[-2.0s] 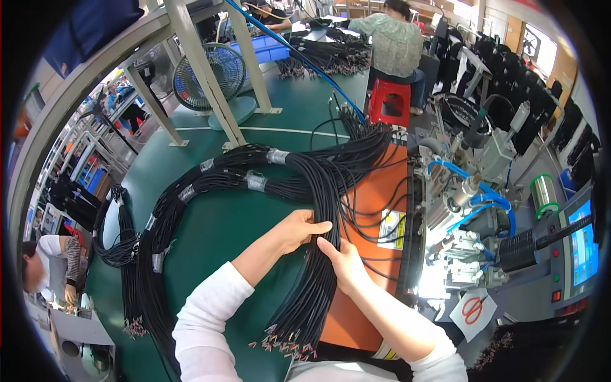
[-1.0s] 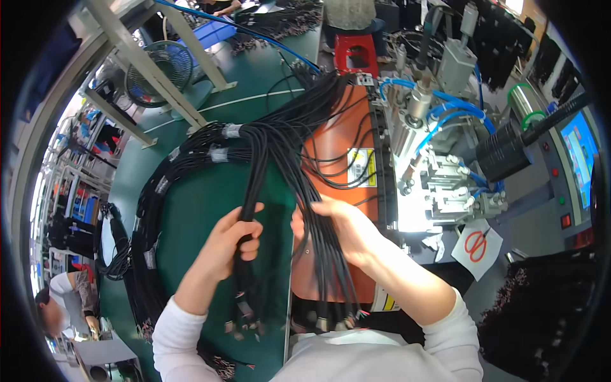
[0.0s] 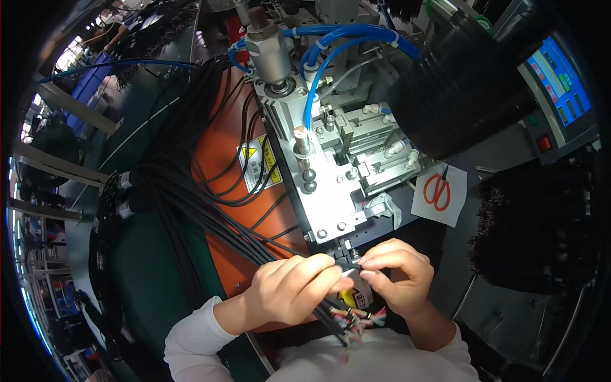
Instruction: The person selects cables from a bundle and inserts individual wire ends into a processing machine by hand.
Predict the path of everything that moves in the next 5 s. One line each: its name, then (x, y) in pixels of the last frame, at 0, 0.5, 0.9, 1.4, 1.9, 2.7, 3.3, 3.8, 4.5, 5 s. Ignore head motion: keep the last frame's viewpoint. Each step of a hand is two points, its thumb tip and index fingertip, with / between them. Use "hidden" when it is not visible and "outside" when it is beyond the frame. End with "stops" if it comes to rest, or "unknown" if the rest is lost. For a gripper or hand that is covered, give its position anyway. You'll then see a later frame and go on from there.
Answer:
left hand: (341, 281)/(335, 267) (335, 275)/(335, 261) (332, 272)/(336, 266) (334, 269)/(340, 254) (331, 275)/(347, 262) (336, 267)/(346, 246) (332, 263)/(341, 248) (347, 275)/(349, 258) (343, 277)/(338, 265) (336, 270)/(342, 261)
right hand: (358, 274)/(365, 264) (340, 277)/(347, 259) (346, 268)/(357, 258) (364, 259)/(368, 252) (361, 251)/(369, 249) (360, 243)/(365, 243) (357, 237)/(361, 235) (369, 279)/(371, 270) (342, 270)/(347, 255) (351, 263)/(367, 259)

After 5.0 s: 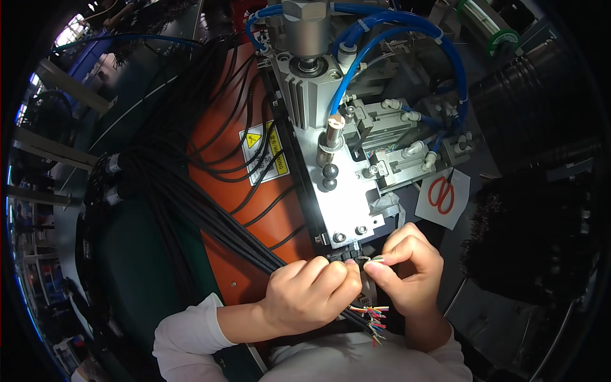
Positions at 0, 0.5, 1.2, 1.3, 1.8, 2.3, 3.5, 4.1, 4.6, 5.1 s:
bunch of black cables with colored wire ends: (256, 252) (257, 252) (260, 251) (258, 252) (260, 257) (260, 239) (241, 254) (248, 247) (254, 251) (257, 254)
left hand: (342, 273)/(351, 265) (342, 273)/(350, 268) (340, 266)/(357, 256) (340, 268)/(357, 256) (338, 273)/(354, 249) (345, 262)/(352, 248) (328, 279)/(356, 265) (342, 280)/(348, 266) (339, 271)/(336, 284) (341, 279)/(361, 258)
right hand: (360, 268)/(378, 264) (363, 269)/(375, 266) (371, 255)/(377, 250) (372, 252)/(376, 247) (364, 247)/(370, 249) (366, 237)/(371, 236) (354, 273)/(354, 260) (364, 268)/(370, 258) (362, 262)/(377, 264) (367, 245)/(373, 243)

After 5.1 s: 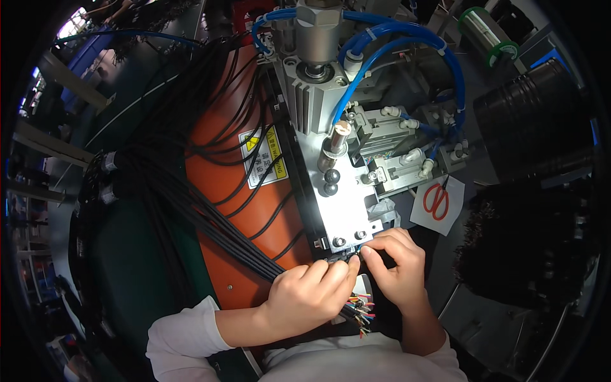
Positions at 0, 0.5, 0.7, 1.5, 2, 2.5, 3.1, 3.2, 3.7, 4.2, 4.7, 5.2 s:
bunch of black cables with colored wire ends: (254, 258) (254, 258) (253, 252) (252, 244) (241, 248) (252, 254) (255, 258) stops
left hand: (338, 283)/(357, 263) (335, 274)/(351, 254) (337, 266)/(350, 251) (328, 290)/(357, 280) (329, 295)/(334, 282) (337, 280)/(346, 269) (337, 279)/(345, 267) (339, 281)/(348, 268) (340, 276)/(358, 263) (335, 273)/(354, 252) (337, 277)/(344, 256) (338, 274)/(345, 254)
right hand: (363, 250)/(369, 248) (358, 248)/(362, 250) (358, 243)/(358, 247) (355, 280)/(357, 270) (343, 292)/(350, 275) (352, 268)/(368, 267) (366, 271)/(378, 268) (372, 273)/(375, 270) (367, 258)/(369, 253) (364, 248)/(370, 250) (364, 250)/(370, 251) (362, 249)/(367, 247)

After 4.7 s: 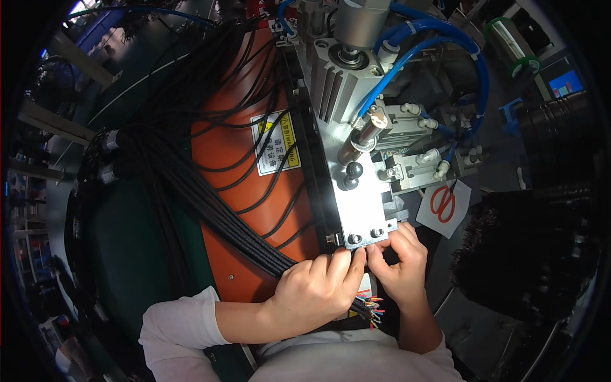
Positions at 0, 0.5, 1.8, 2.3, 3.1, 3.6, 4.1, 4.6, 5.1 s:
bunch of black cables with colored wire ends: (264, 252) (264, 249) hidden hidden (253, 244) (257, 247) (258, 255) (258, 237) hidden
left hand: (343, 273)/(353, 252) (345, 270)/(353, 250) (313, 278)/(327, 264) (332, 268)/(357, 263) (355, 282)/(351, 275) (353, 281)/(366, 270) (341, 271)/(356, 252) (342, 266)/(352, 251) (320, 266)/(339, 255)
right hand: (372, 247)/(378, 249) (369, 246)/(374, 244) (348, 241)/(352, 239) (348, 278)/(348, 269) (364, 275)/(369, 264) (388, 274)/(388, 274) (366, 252)/(373, 252) (369, 240)/(373, 240) (340, 293)/(336, 284)

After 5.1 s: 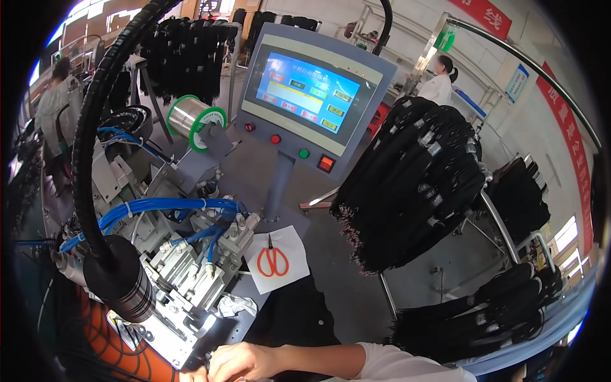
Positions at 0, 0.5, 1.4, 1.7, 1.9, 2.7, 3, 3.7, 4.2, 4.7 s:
left hand: (202, 380)/(203, 368) outside/(209, 374) outside/(204, 370) outside/(214, 372) outside/(214, 374) (226, 375)/(221, 358) (224, 375)/(216, 355) (217, 373)/(212, 362) (232, 376)/(216, 364) (224, 377)/(210, 366)
right hand: outside (222, 381)/(216, 371) (213, 374)/(211, 363) (219, 373)/(220, 365) (220, 370)/(221, 365) (231, 347)/(230, 344) (228, 350)/(230, 348) (227, 344)/(231, 342) (241, 370)/(234, 366) (220, 367)/(220, 353)

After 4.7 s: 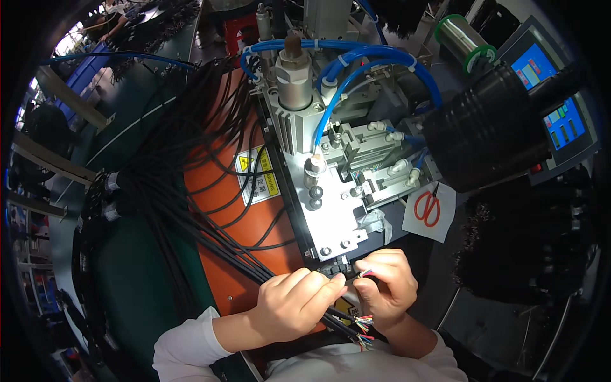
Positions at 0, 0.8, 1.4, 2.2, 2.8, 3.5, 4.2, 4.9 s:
bunch of black cables with colored wire ends: (244, 262) (248, 266) (253, 271) (254, 271) (256, 277) (243, 266) stops
left hand: (341, 292)/(341, 274) (335, 288)/(334, 287) (331, 289)/(343, 274) (335, 292)/(348, 278) (331, 284)/(334, 266) (325, 279)/(334, 266) (345, 299)/(352, 282) (329, 292)/(334, 281)
right hand: (346, 279)/(363, 266) (350, 281)/(361, 272) (359, 269)/(366, 269) (361, 271)/(362, 268) (352, 259)/(357, 260) (349, 256)/(354, 254) (353, 282)/(361, 274) (342, 285)/(350, 272)

